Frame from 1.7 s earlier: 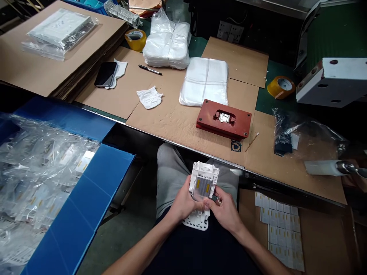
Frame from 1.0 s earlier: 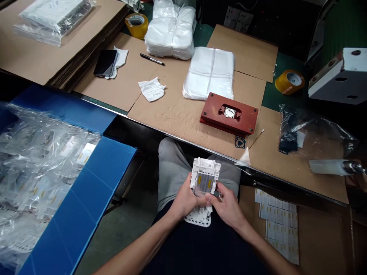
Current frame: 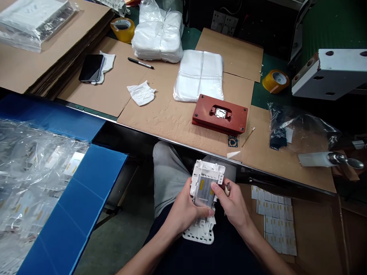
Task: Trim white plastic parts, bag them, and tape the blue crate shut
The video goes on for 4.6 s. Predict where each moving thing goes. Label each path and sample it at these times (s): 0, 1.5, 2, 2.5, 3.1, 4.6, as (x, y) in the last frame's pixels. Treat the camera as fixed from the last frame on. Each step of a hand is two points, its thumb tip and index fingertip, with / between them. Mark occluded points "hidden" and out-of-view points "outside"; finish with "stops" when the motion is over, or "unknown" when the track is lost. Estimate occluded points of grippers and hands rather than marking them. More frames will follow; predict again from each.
white plastic housing part: (204, 200) (199, 186) (196, 168) (196, 177) (197, 177) (204, 157)
small black square fan-shaped piece: (233, 141) (232, 139) (232, 160) (201, 177) (203, 178) (183, 146)
utility knife: (227, 190) hidden (259, 174) (239, 188) (239, 188) (246, 174)
left hand: (215, 213)/(204, 183) (210, 176)/(201, 163) (206, 170)/(192, 164) (202, 180)/(193, 181) (205, 179)/(196, 182) (205, 157)/(188, 139)
right hand: (213, 183)/(208, 176) (237, 138)/(232, 140) (239, 163)/(237, 161) (214, 180)/(220, 160) (215, 178)/(220, 160) (246, 156)/(235, 149)

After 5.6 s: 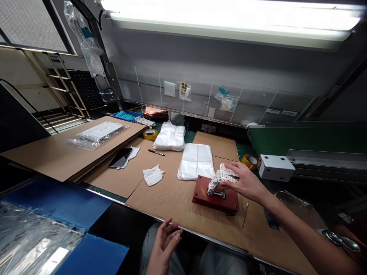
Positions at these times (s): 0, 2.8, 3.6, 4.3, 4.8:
white plastic housing part: (222, 180) hidden outside outside outside
right hand: (222, 181)/(223, 166) (194, 173)/(196, 173) (193, 171)/(195, 169) (198, 159)/(200, 160) (200, 157)/(204, 157)

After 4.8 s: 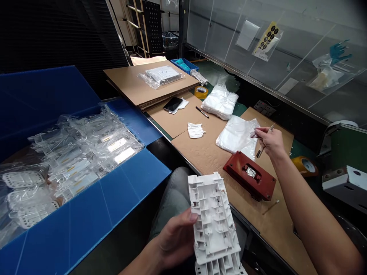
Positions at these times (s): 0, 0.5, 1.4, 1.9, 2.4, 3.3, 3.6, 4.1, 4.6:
white plastic housing part: (214, 225) (211, 219) (201, 216) (208, 218) (205, 222) (204, 227) (203, 223) (202, 219) (217, 216)
utility knife: (264, 143) (269, 176) (264, 226) hidden hidden hidden (236, 252) (237, 243) (238, 236)
clear plastic bag: (244, 136) (244, 168) (239, 212) (252, 218) (244, 209) (240, 206) (234, 216) (211, 218) (214, 216)
left hand: (200, 219)/(227, 213) (213, 213)/(217, 198) (212, 212)/(209, 185) (220, 226)/(222, 209) (216, 214)/(211, 203) (214, 218)/(208, 211) (213, 206)/(209, 198) (197, 192)/(199, 194) (207, 199)/(204, 206)
right hand: (252, 129)/(256, 131) (251, 167)/(250, 166) (250, 212)/(241, 208) (241, 234)/(234, 240) (230, 231)/(227, 236) (228, 229)/(228, 241) (218, 242)/(213, 244) (201, 247)/(203, 243) (226, 217)/(225, 223)

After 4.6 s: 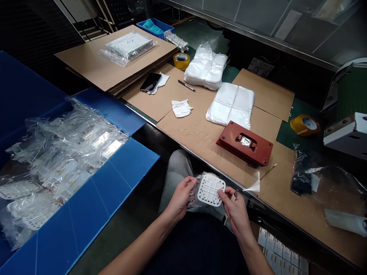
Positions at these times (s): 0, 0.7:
utility knife: (231, 205) (242, 213)
clear plastic bag: (205, 192) (215, 196)
left hand: (198, 177)/(197, 184) (207, 180)/(208, 185)
right hand: (219, 190)/(219, 195) (229, 198)/(231, 186)

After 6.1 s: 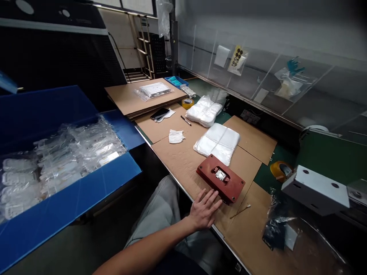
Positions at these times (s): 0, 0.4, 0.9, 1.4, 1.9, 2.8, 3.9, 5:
white plastic housing part: hidden (235, 178) (164, 208) (167, 231) (170, 227) (172, 222) (180, 212) (179, 212)
utility knife: hidden (275, 203) (202, 204) (207, 208) (204, 201) (205, 199) (206, 205) (205, 201)
left hand: (215, 214)/(223, 201) (192, 192)/(202, 178) (160, 182)/(182, 195) (161, 196)/(188, 214) (165, 193)/(191, 214) (169, 192)/(193, 213) (166, 234)/(178, 224) (166, 235)/(181, 213)
right hand: (206, 199)/(204, 191) (241, 215)/(237, 212) (191, 206)/(192, 204) (188, 216)/(196, 210) (189, 208)/(195, 207) (190, 206)/(195, 207) (189, 214)/(192, 220) (190, 212)/(190, 214)

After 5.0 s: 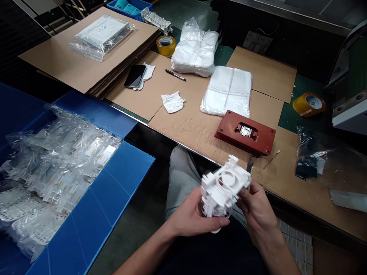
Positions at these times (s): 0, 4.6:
utility knife: (249, 168) (241, 180)
right hand: (237, 186)/(233, 184) (256, 192)/(250, 181)

